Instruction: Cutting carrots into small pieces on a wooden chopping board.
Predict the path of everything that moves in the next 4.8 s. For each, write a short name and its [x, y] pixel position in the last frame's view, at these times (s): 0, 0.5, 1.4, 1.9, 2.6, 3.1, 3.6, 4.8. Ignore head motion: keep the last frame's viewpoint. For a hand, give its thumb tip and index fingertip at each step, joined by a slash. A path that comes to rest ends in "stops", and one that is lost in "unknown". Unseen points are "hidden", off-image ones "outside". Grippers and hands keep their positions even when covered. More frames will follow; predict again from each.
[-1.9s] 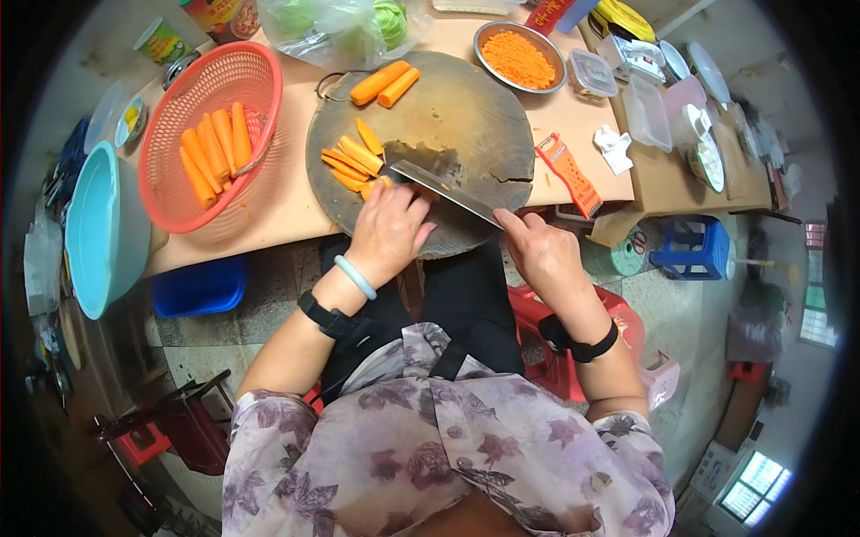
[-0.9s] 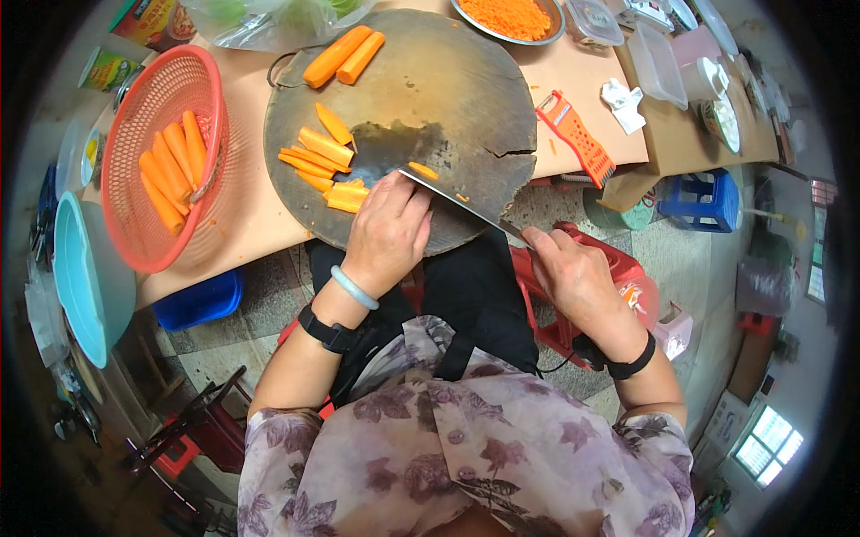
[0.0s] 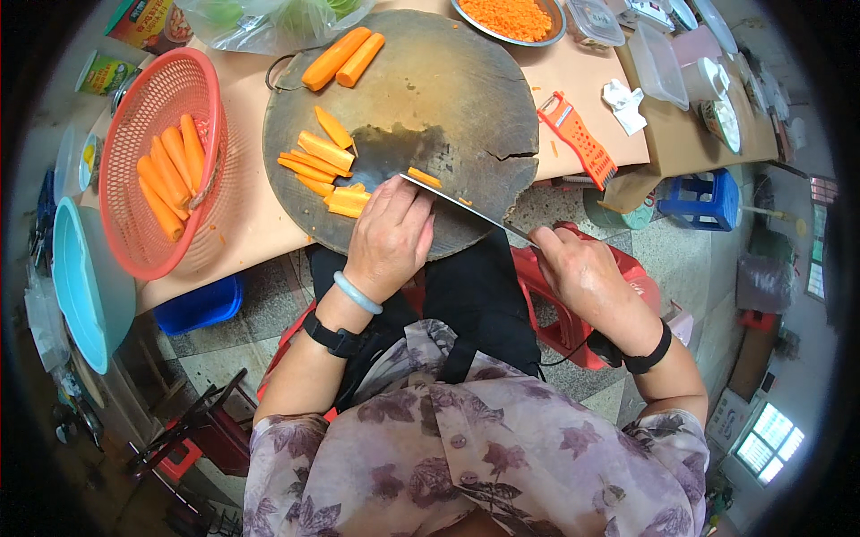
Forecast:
steel cleaver: [457, 203] [459, 186] [459, 201] [462, 198] [466, 187] [483, 193] [467, 192] [497, 201]
carrot slice: [423, 180] [422, 180] [427, 179] [428, 177] [427, 180] [423, 175] [425, 174] [441, 167]
left hand: [425, 220]/[430, 191] [427, 219]/[430, 190] [426, 220]/[430, 193] [427, 219]/[430, 191] [428, 216]/[430, 191] [425, 216]/[430, 185] [427, 218]/[431, 188] [420, 180]/[429, 157]
right hand: [543, 256]/[545, 245] [537, 241]/[537, 230] [545, 249]/[545, 237] [543, 246]/[546, 236] [539, 236]/[545, 228] [553, 247]/[561, 239] [547, 242]/[551, 234] [574, 255]/[573, 241]

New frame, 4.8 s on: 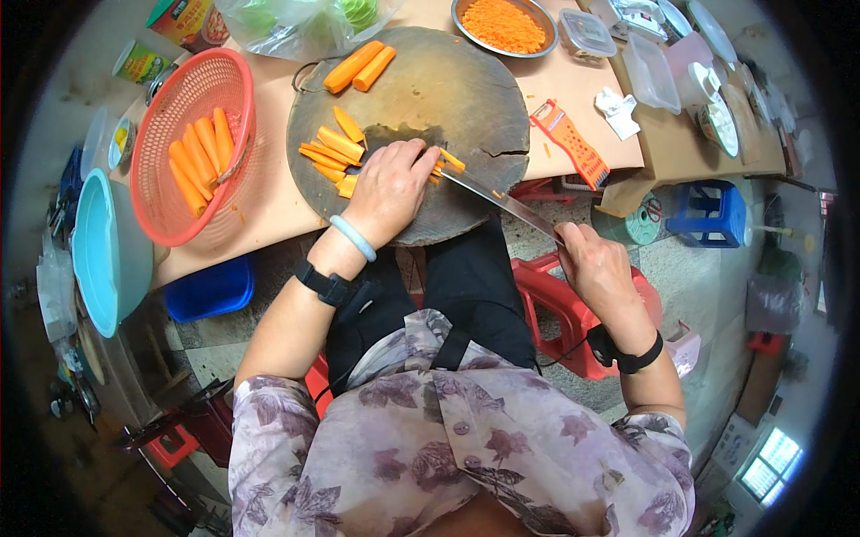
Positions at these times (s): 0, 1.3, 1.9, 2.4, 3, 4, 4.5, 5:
steel cleaver: [492, 196] [502, 146] [481, 159] [469, 164] [462, 173] [463, 174] [465, 166] [453, 167]
carrot slice: [441, 164] [446, 154] [437, 147] [435, 147] stops
left hand: [422, 175]/[430, 154] [441, 163]/[438, 154] [428, 157]/[428, 140] [427, 156]/[428, 148] [425, 159]/[428, 153] stops
right hand: [565, 248]/[563, 234] [541, 221]/[544, 218] [526, 224]/[535, 221] [519, 228]/[528, 225] [521, 239]/[526, 234] [519, 239]/[525, 235] [519, 236]/[528, 231] [511, 229]/[515, 224]

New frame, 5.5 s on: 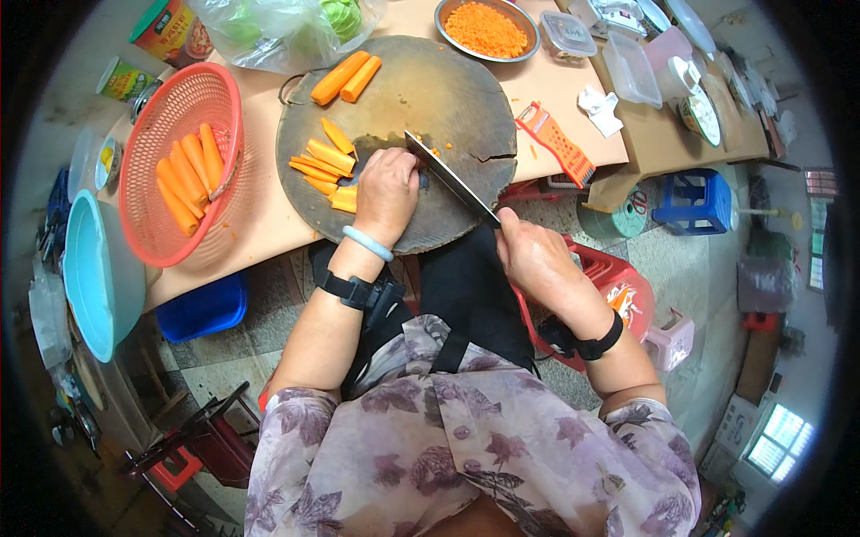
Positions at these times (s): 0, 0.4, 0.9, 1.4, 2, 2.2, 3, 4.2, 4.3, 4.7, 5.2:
narrow carrot slice: [347, 191] [347, 191] [347, 191] [347, 191] [347, 191] [347, 191] [347, 191] [361, 194] [364, 195] [364, 195] [402, 174]
wide carrot slab: [344, 201] [344, 201] [344, 201] [344, 201] [344, 201] [344, 201] [344, 201] [393, 210] [403, 214] [408, 218] [408, 218]
left hand: [412, 170]/[412, 164] [411, 168]/[411, 163] [407, 171]/[409, 163] [405, 171]/[407, 165] [408, 173]/[410, 166] [407, 173]/[410, 165] [406, 173]/[401, 169] [386, 221]/[382, 206] [394, 226]/[390, 211] [357, 211]/[354, 199] [390, 191]/[392, 184]

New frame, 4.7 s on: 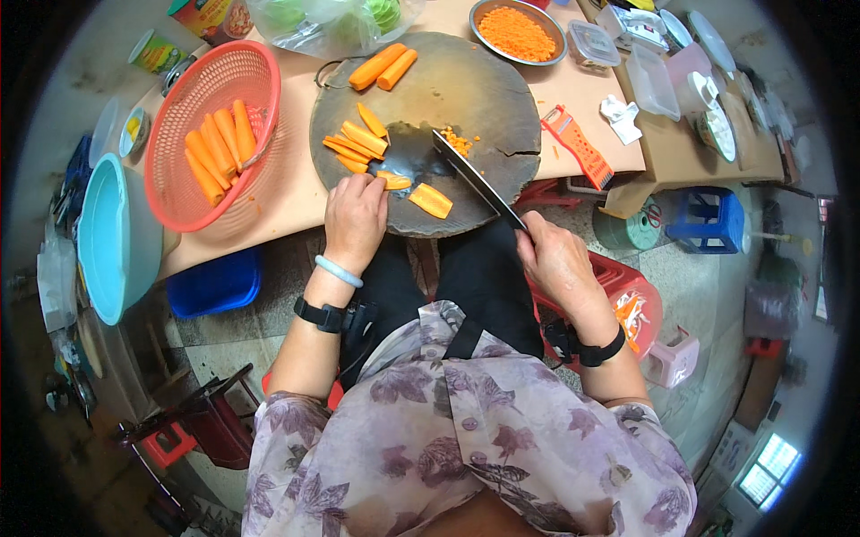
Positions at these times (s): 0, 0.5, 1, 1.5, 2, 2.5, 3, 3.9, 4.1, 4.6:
steel cleaver: [473, 175] [475, 171] [466, 176] [471, 184] [458, 181] [464, 191] [474, 206] [490, 177] [479, 174] [485, 182]
narrow carrot slice: [392, 180] [430, 163] [435, 168] [437, 168] [436, 170] [433, 165] [434, 162] [443, 158] stops
left hand: [384, 195]/[383, 183] [418, 179]/[421, 172] [421, 185]/[429, 167] [424, 186]/[431, 169] [423, 187]/[431, 174] [423, 192]/[430, 176] [423, 190]/[430, 176] [434, 168]/[429, 161] [434, 165]/[428, 161] [430, 162]/[427, 157]
right hand: [520, 233]/[530, 232] [523, 230]/[532, 231] [520, 232]/[530, 230] [521, 243]/[528, 239] [510, 240]/[516, 235] [514, 253]/[524, 247] [523, 266]/[533, 260] [536, 243]/[546, 240] [522, 238]/[531, 234] [525, 246]/[534, 243]

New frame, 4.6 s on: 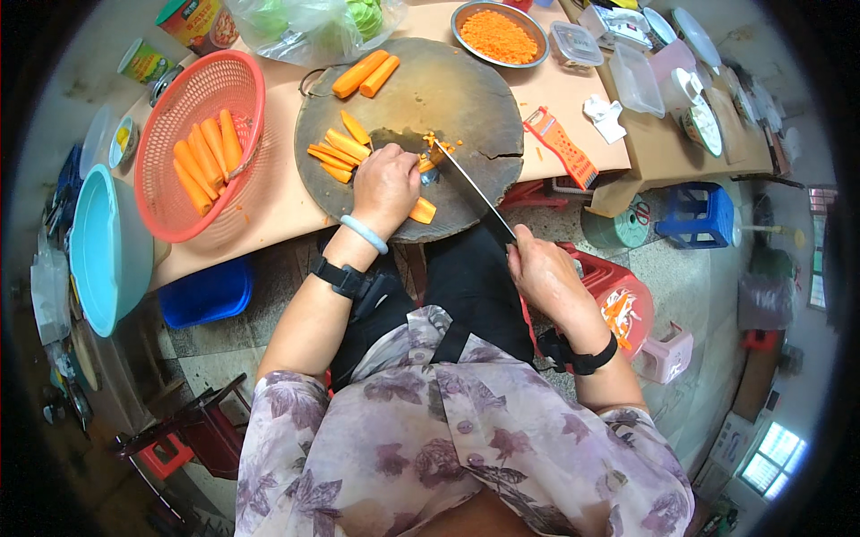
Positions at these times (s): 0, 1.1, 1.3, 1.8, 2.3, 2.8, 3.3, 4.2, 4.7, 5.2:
steel cleaver: [470, 185] [460, 180] [466, 186] [450, 177] [455, 183] [466, 195] [457, 193] [449, 190] [445, 196] [440, 180]
left hand: [415, 167]/[412, 162] [416, 175]/[416, 170] [415, 175]/[416, 171] [414, 174]/[414, 169] [416, 174]/[416, 170] [417, 176]/[416, 171] [415, 175]/[416, 170] [406, 174]/[404, 171] [406, 209]/[403, 195] [415, 219]/[423, 209]
right hand: [511, 248]/[521, 245] [505, 236]/[514, 233] [511, 245]/[520, 241] [500, 237]/[509, 233] [500, 241]/[509, 237] [510, 255]/[519, 251] [504, 253]/[513, 249] [498, 249]/[508, 245] [500, 249]/[511, 246] [495, 231]/[505, 227]

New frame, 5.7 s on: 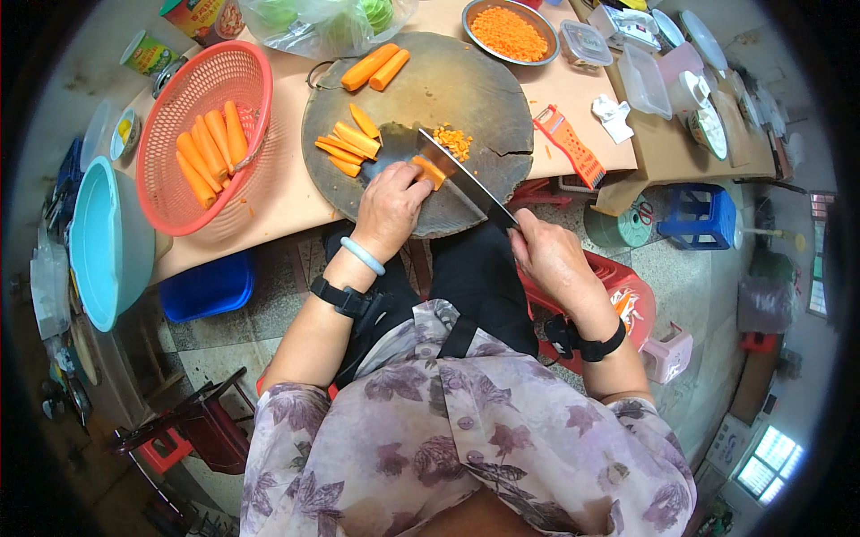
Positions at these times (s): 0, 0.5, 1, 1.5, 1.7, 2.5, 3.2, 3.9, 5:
steel cleaver: [460, 176] [452, 182] [458, 185] [459, 175] [458, 185] [455, 183] [467, 190] [445, 180] [468, 200]
right hand: [513, 233]/[524, 229] [512, 232]/[517, 227] [516, 235]/[523, 227] [514, 226]/[520, 220] [518, 233]/[525, 226] [518, 229]/[525, 221] [525, 236]/[533, 229] [507, 227]/[513, 221] [521, 248]/[529, 241]

